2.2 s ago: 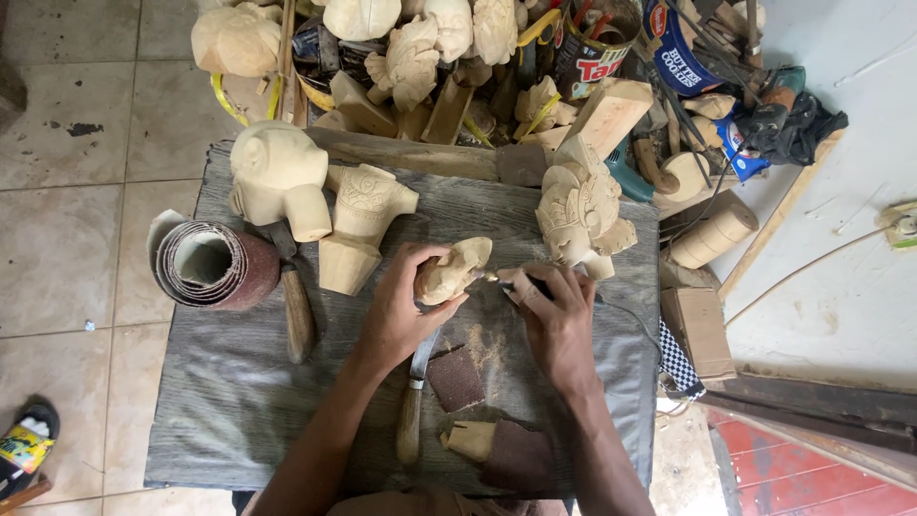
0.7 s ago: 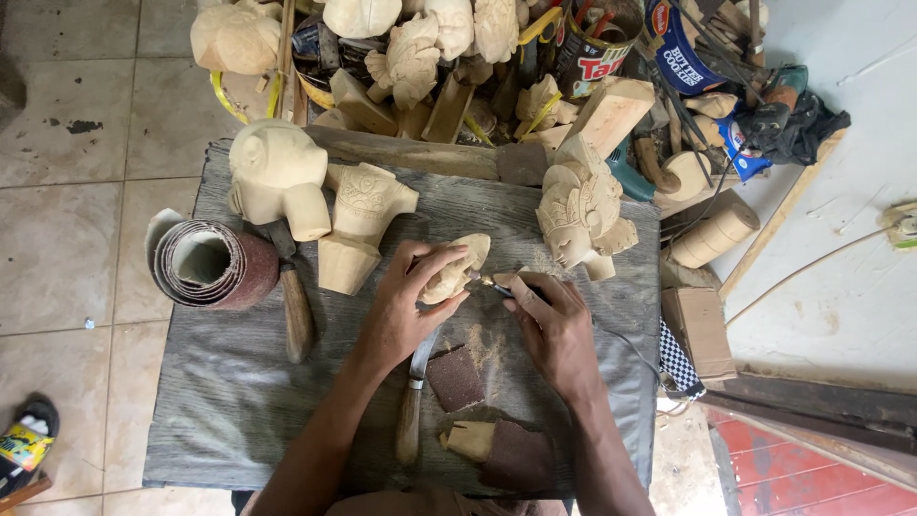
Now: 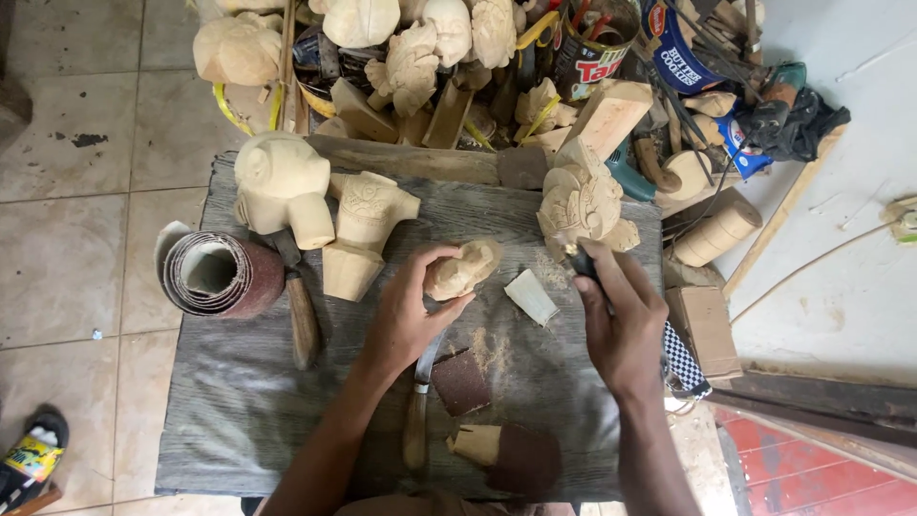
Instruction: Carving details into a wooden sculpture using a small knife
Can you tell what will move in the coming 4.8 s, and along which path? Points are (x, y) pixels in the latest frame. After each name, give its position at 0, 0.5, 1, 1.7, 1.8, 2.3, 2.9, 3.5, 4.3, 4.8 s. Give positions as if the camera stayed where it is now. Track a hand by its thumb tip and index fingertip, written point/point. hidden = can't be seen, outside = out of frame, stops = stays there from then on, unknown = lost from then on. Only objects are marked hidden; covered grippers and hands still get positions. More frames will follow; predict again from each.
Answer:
black corded rotary carving tool: (585, 267) (517, 258) (522, 254) (525, 264) (527, 259) (526, 258) (531, 254) (533, 254) (528, 257) (525, 262)
left hand: (471, 298)/(454, 251) (453, 290)/(424, 245) (470, 284)/(452, 239) (471, 282)/(457, 246) (470, 284)/(456, 247) (470, 282)/(455, 248) (472, 284)/(458, 248) (473, 283)/(458, 247) (469, 281)/(452, 244) (468, 282)/(448, 245)
right hand: (578, 273)/(580, 242) (513, 267)/(510, 243) (523, 267)/(512, 241) (519, 276)/(511, 272) (523, 273)/(515, 264) (521, 272)/(509, 267) (526, 265)/(515, 252) (532, 265)/(515, 252) (525, 271)/(513, 257) (517, 273)/(511, 270)

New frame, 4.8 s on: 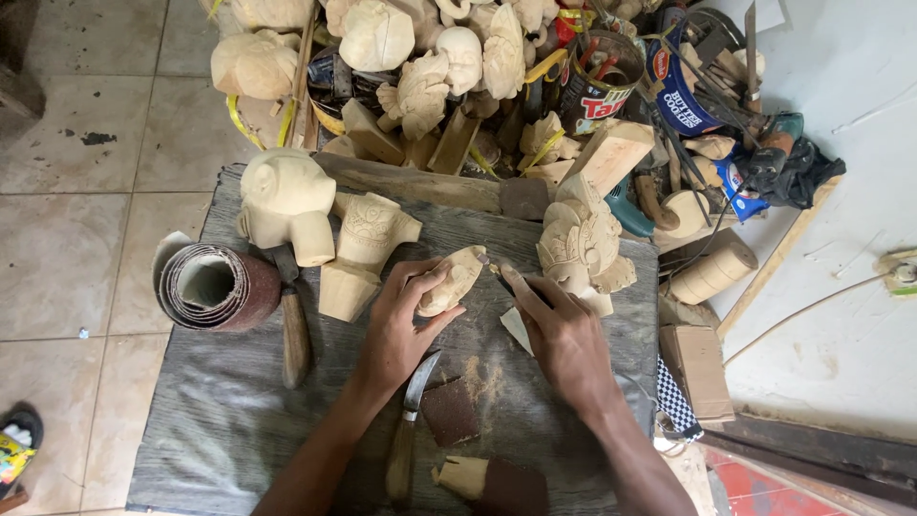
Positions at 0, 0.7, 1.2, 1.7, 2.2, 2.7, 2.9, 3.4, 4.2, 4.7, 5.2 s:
black corded rotary carving tool: (523, 292) (525, 289) (522, 291) (522, 291) (521, 293) (519, 298) (521, 295) (519, 297) (504, 309) stops
right hand: (514, 303)/(508, 299) (519, 299)/(507, 275) (518, 303)/(506, 296) (519, 302)/(508, 295) (517, 306)/(504, 295) (514, 313)/(500, 303) (518, 308)/(505, 295) (511, 308)/(496, 292) (494, 320)/(476, 308) (499, 324)/(480, 314) (502, 324)/(480, 305)

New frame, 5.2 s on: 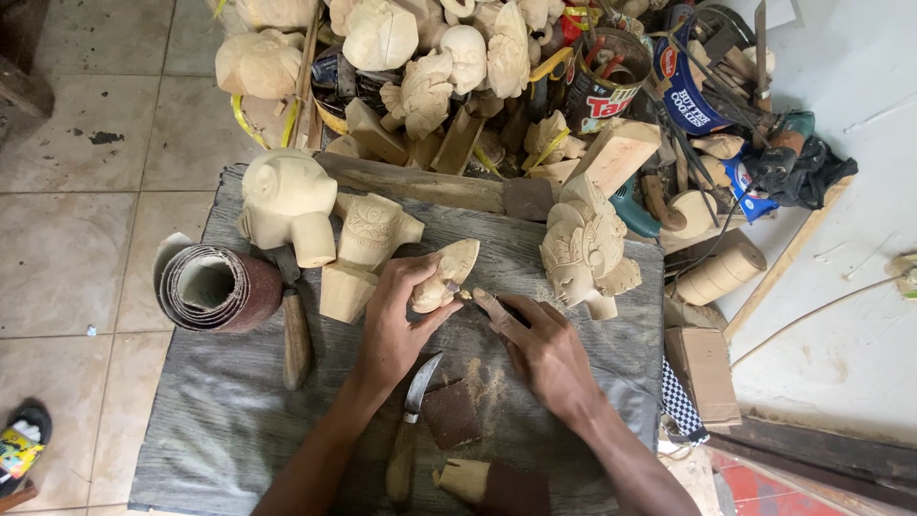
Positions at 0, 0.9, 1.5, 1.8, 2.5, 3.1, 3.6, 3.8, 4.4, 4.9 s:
black corded rotary carving tool: (509, 310) (514, 306) (516, 302) (512, 310) (514, 309) (520, 295) (520, 295) (519, 298) (521, 296) (509, 297)
right hand: (504, 327)/(481, 307) (503, 320)/(491, 301) (512, 323)/(490, 290) (504, 327)/(485, 300) (503, 324)/(483, 295) (514, 306)/(499, 283) (511, 306)/(497, 278) (515, 308)/(496, 281) (516, 306)/(505, 291) (514, 309)/(501, 269)

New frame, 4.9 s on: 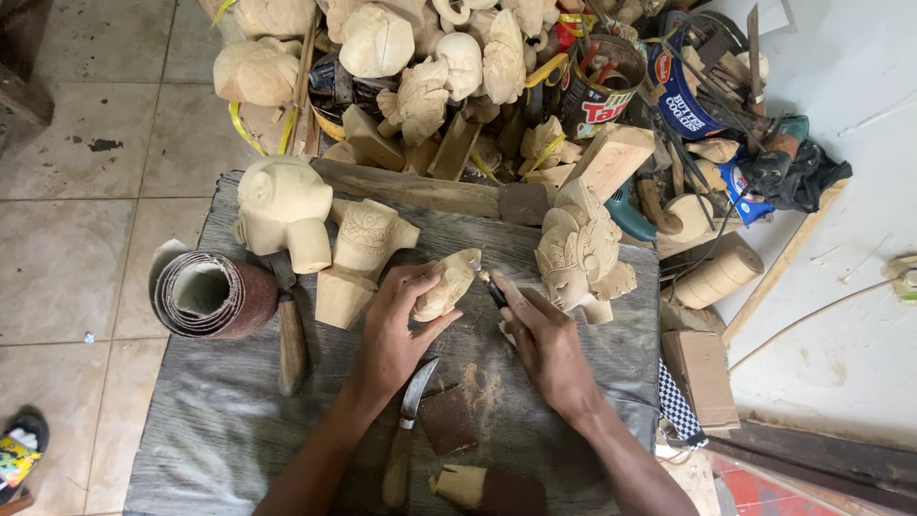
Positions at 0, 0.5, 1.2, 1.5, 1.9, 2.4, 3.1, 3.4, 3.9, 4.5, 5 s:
right hand: (509, 314)/(496, 275) (501, 304)/(484, 289) (505, 308)/(491, 273) (509, 307)/(493, 271) (506, 306)/(490, 275) (507, 313)/(492, 276) (498, 318)/(484, 287) (509, 313)/(496, 276) (507, 312)/(489, 283) (513, 309)/(500, 281) (514, 314)/(499, 289)

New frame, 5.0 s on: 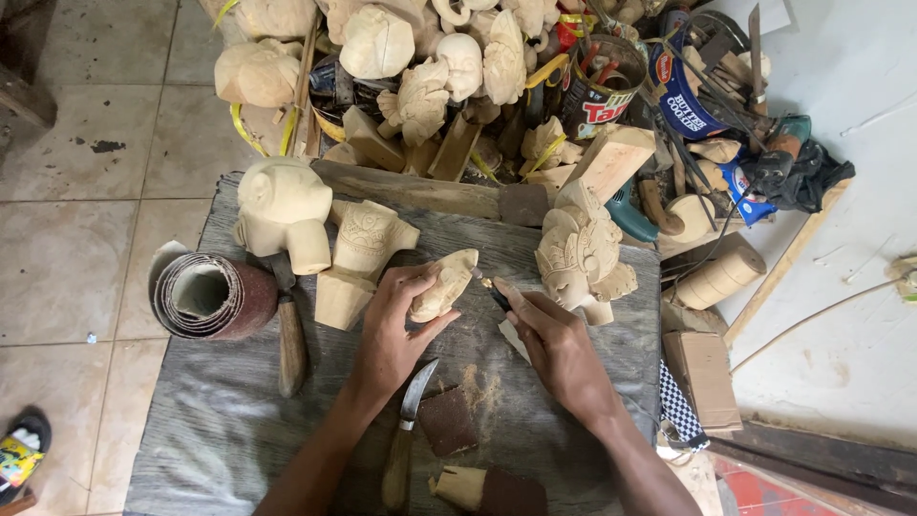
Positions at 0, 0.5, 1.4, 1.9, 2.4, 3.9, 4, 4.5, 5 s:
small carved wooden figurine head: (444, 285) (445, 285) (437, 284) (467, 263) stops
black corded rotary carving tool: (510, 305) (514, 302) (538, 293) (560, 284) (552, 285) (553, 285) (546, 290) (549, 291) (539, 297)
left hand: (459, 313)/(436, 279) (460, 312)/(437, 278) (446, 312)/(424, 282) (463, 293)/(471, 243) (469, 292)/(481, 245) (470, 295)/(478, 248) stops
right hand: (514, 315)/(498, 290) (517, 308)/(503, 280) (523, 308)/(510, 284) (546, 294)/(534, 267) (552, 299)/(523, 274) (547, 301)/(526, 276) (540, 305)/(517, 277) (534, 300)/(522, 286) (527, 306)/(513, 299)

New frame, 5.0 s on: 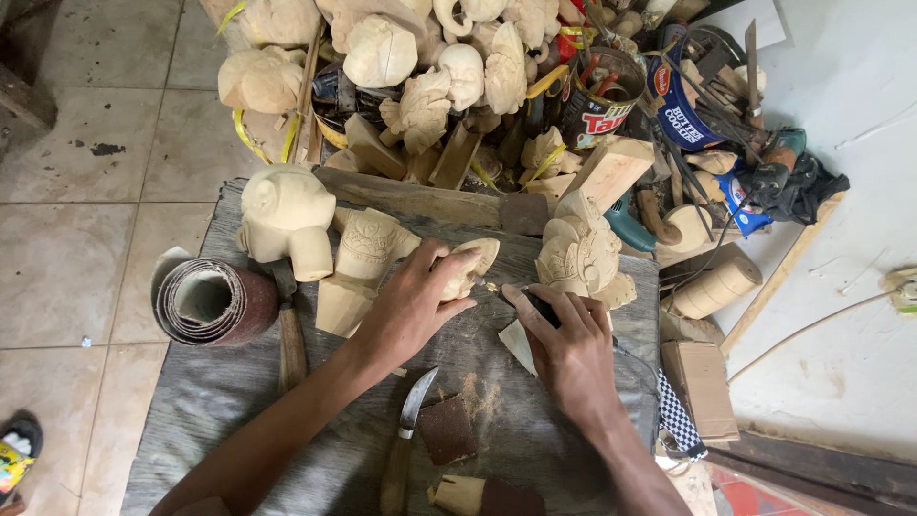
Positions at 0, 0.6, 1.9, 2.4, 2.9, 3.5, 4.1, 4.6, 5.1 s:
black corded rotary carving tool: (540, 307) (534, 315) (545, 300) (551, 297) (558, 295) (562, 295) (552, 301) (544, 305) (562, 289)
left hand: (469, 304)/(476, 252) (470, 303)/(474, 251) (470, 303)/(478, 256) (470, 306)/(484, 261) (466, 310)/(485, 269) (452, 286)/(459, 254) (456, 302)/(478, 247) (484, 321)/(495, 257) (478, 322)/(480, 242)
right hand: (529, 316)/(515, 308) (513, 328)/(504, 298) (534, 311)/(522, 302) (537, 310)/(522, 293) (544, 306)/(532, 291) (546, 308)/(533, 267) (547, 312)/(524, 289) (545, 314)/(513, 293) (550, 292)/(537, 273)

